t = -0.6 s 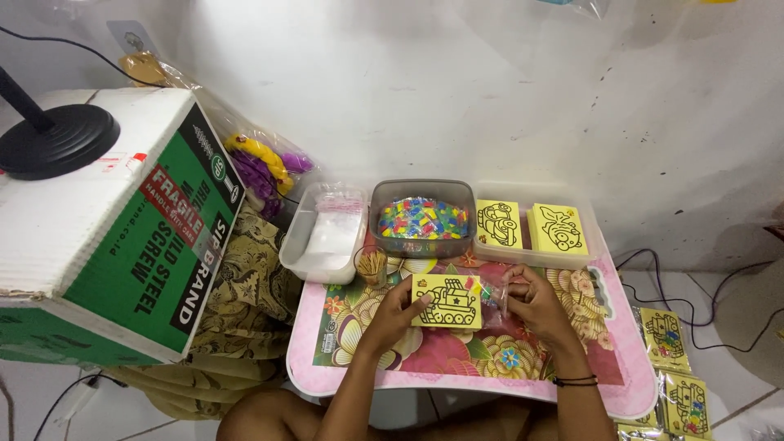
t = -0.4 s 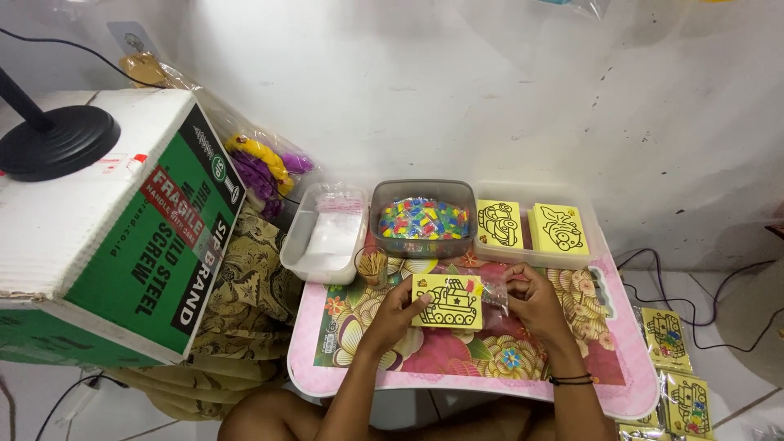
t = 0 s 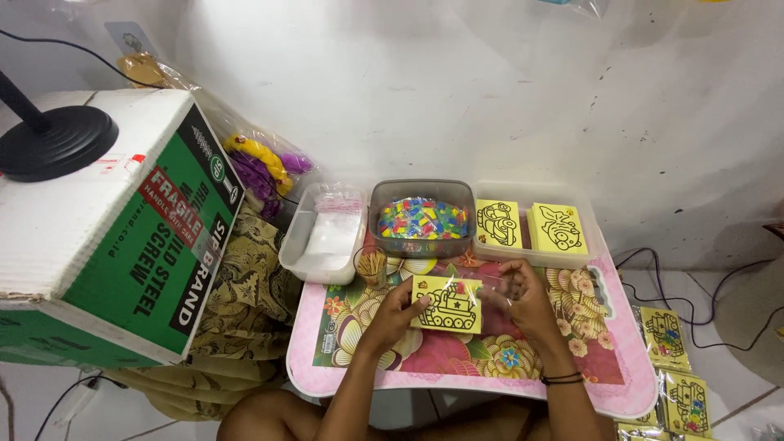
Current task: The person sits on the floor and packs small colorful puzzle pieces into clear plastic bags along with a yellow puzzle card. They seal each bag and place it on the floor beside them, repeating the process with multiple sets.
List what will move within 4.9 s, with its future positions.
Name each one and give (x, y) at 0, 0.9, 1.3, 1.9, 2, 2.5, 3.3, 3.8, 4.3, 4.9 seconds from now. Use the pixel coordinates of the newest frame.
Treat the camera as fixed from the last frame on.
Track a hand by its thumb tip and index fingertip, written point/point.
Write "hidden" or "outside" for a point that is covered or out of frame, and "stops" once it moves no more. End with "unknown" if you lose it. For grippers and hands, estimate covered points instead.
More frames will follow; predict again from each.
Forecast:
left hand: (425, 301)/(431, 276) (431, 305)/(437, 293) (423, 299)/(434, 297) (424, 302)/(435, 301) (424, 303)/(435, 303) (427, 302)/(437, 302) (428, 301)/(439, 302) (420, 293)/(431, 285) (412, 284)/(424, 282) (418, 288)/(430, 282)
right hand: (483, 291)/(502, 270) (462, 303)/(463, 303) (462, 312)/(461, 313) (466, 310)/(465, 312) (467, 304)/(464, 311) (463, 309)/(464, 311) (466, 304)/(466, 310) (484, 283)/(482, 294) (526, 274)/(499, 281) (503, 276)/(488, 283)

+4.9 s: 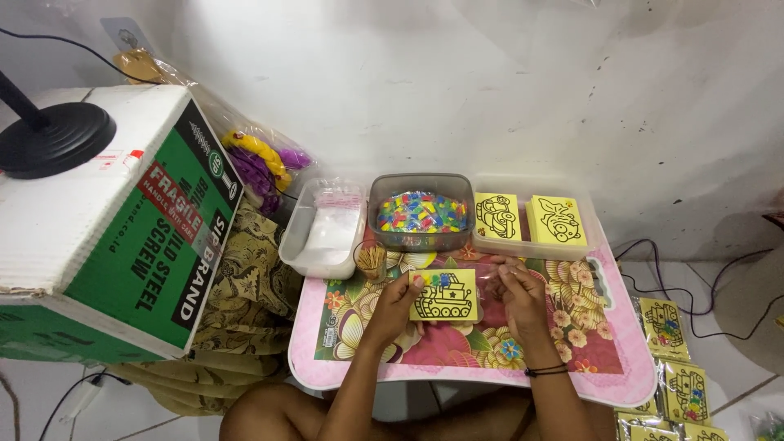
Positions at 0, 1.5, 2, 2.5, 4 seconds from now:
right hand: (503, 268)/(488, 275) (499, 270)/(485, 297) (532, 262)/(499, 264) (502, 269)/(494, 291) (456, 197)/(460, 194)

